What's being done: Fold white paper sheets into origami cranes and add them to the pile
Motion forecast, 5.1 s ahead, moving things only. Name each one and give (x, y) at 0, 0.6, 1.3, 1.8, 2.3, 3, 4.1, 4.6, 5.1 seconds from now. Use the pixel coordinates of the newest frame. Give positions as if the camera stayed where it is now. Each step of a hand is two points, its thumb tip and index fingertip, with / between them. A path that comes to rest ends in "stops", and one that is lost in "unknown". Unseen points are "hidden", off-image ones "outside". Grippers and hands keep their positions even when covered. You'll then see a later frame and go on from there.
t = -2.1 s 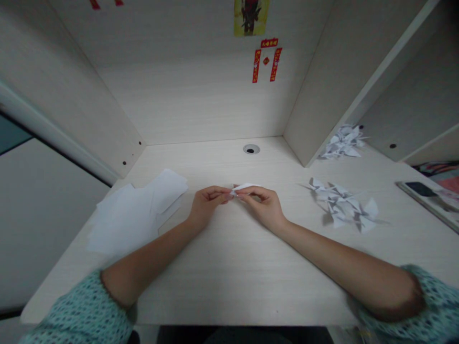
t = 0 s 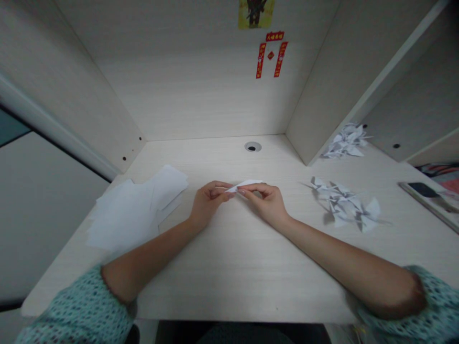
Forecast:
left hand: (235, 194)/(232, 188) (233, 193)/(232, 187) (232, 190)/(231, 185) (233, 191)/(233, 185) (235, 193)/(234, 185) (234, 192)/(233, 185) (235, 194)/(236, 187) (235, 192)/(234, 199) (236, 193)/(235, 201)
right hand: (241, 192)/(238, 190) (240, 192)/(238, 190) (241, 191)/(240, 187) (242, 189)/(241, 186) (241, 193)/(240, 189) (241, 190)/(241, 187) (241, 191)/(258, 186) (239, 191)/(251, 178) (239, 190)/(239, 193)

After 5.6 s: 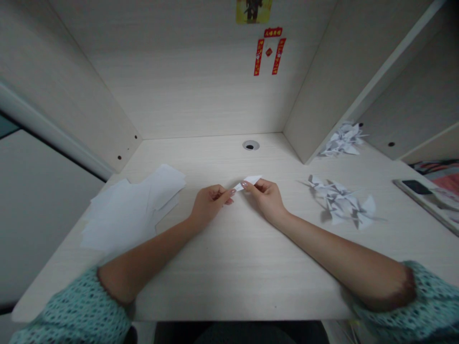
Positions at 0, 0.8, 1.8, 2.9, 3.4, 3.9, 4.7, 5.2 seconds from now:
partly folded white paper crane: (245, 183) (234, 197) (231, 188) (228, 185) (232, 186) (230, 186) (232, 188) (235, 189)
left hand: (235, 191)/(230, 200) (233, 190)/(234, 194) (235, 195)/(235, 190) (234, 193)/(233, 183) (236, 194)/(236, 183) (235, 194)/(234, 184) (235, 195)/(232, 187) (236, 196)/(230, 189)
right hand: (243, 184)/(241, 186) (230, 201)/(234, 205) (237, 192)/(235, 183) (240, 195)/(229, 185) (240, 190)/(236, 187) (238, 193)/(234, 188) (236, 193)/(235, 190) (235, 195)/(237, 193)

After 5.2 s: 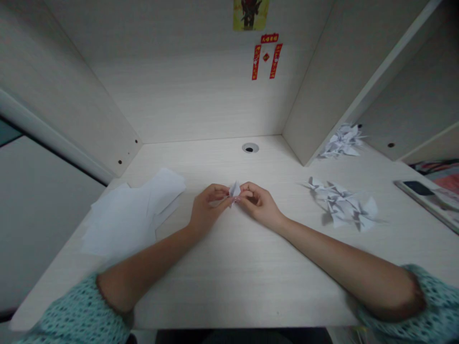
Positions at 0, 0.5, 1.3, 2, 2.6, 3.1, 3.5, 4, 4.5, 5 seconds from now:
partly folded white paper crane: (235, 192) (234, 192) (236, 192) (236, 192) (232, 196) (232, 197) (231, 198) (228, 195) stops
left hand: (236, 199)/(230, 193) (232, 196)/(231, 184) (233, 196)/(232, 189) (234, 197)/(231, 193) (235, 196)/(233, 199) (234, 194)/(224, 204) (233, 195)/(225, 203) (229, 191)/(221, 204) (228, 188)/(223, 200) (224, 186)/(222, 199)
right hand: (235, 198)/(237, 197) (235, 198)/(238, 195) (236, 197)/(237, 194) (236, 197)/(238, 194) (237, 199)/(239, 191) (236, 199)/(237, 188) (232, 201)/(235, 205) (231, 203)/(233, 209) stops

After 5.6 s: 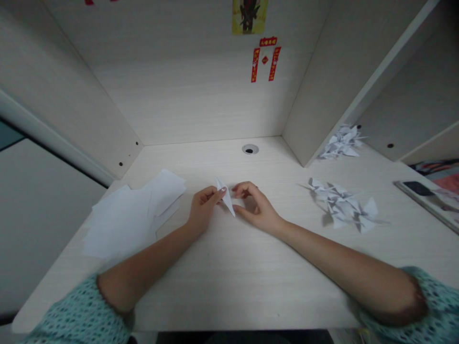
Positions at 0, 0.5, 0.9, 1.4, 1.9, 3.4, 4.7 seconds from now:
partly folded white paper crane: (227, 198) (228, 200) (232, 200) (238, 202) (233, 200) stops
left hand: (225, 190)/(220, 204) (229, 193)/(225, 205) (231, 194)/(229, 209) (234, 198)/(234, 213) (232, 195)/(233, 208) (234, 197)/(229, 215) (231, 195)/(234, 206)
right hand: (235, 207)/(234, 199) (235, 211)/(228, 201) (233, 207)/(232, 203) (237, 202)/(239, 206) (234, 205)/(232, 202) (235, 204)/(233, 207) (236, 196)/(236, 196)

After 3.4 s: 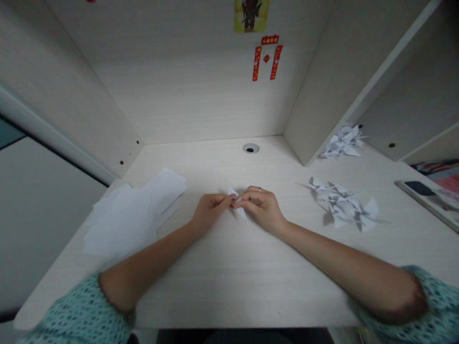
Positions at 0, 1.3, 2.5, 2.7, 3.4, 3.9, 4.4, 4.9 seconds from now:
partly folded white paper crane: (236, 201) (236, 197) (234, 196) (233, 196) (232, 197) (235, 191) (238, 189) (232, 196)
left hand: (235, 196)/(229, 214) (231, 194)/(234, 205) (230, 193)/(229, 208) (231, 194)/(229, 207) (225, 190)/(221, 203) (231, 193)/(234, 201) (233, 194)/(236, 191) (224, 185)/(229, 194)
right hand: (235, 203)/(234, 206) (237, 195)/(237, 195) (235, 196)/(238, 201) (235, 196)/(237, 203) (234, 200)/(236, 205) (241, 194)/(238, 192) (244, 194)/(236, 183) (231, 213)/(225, 191)

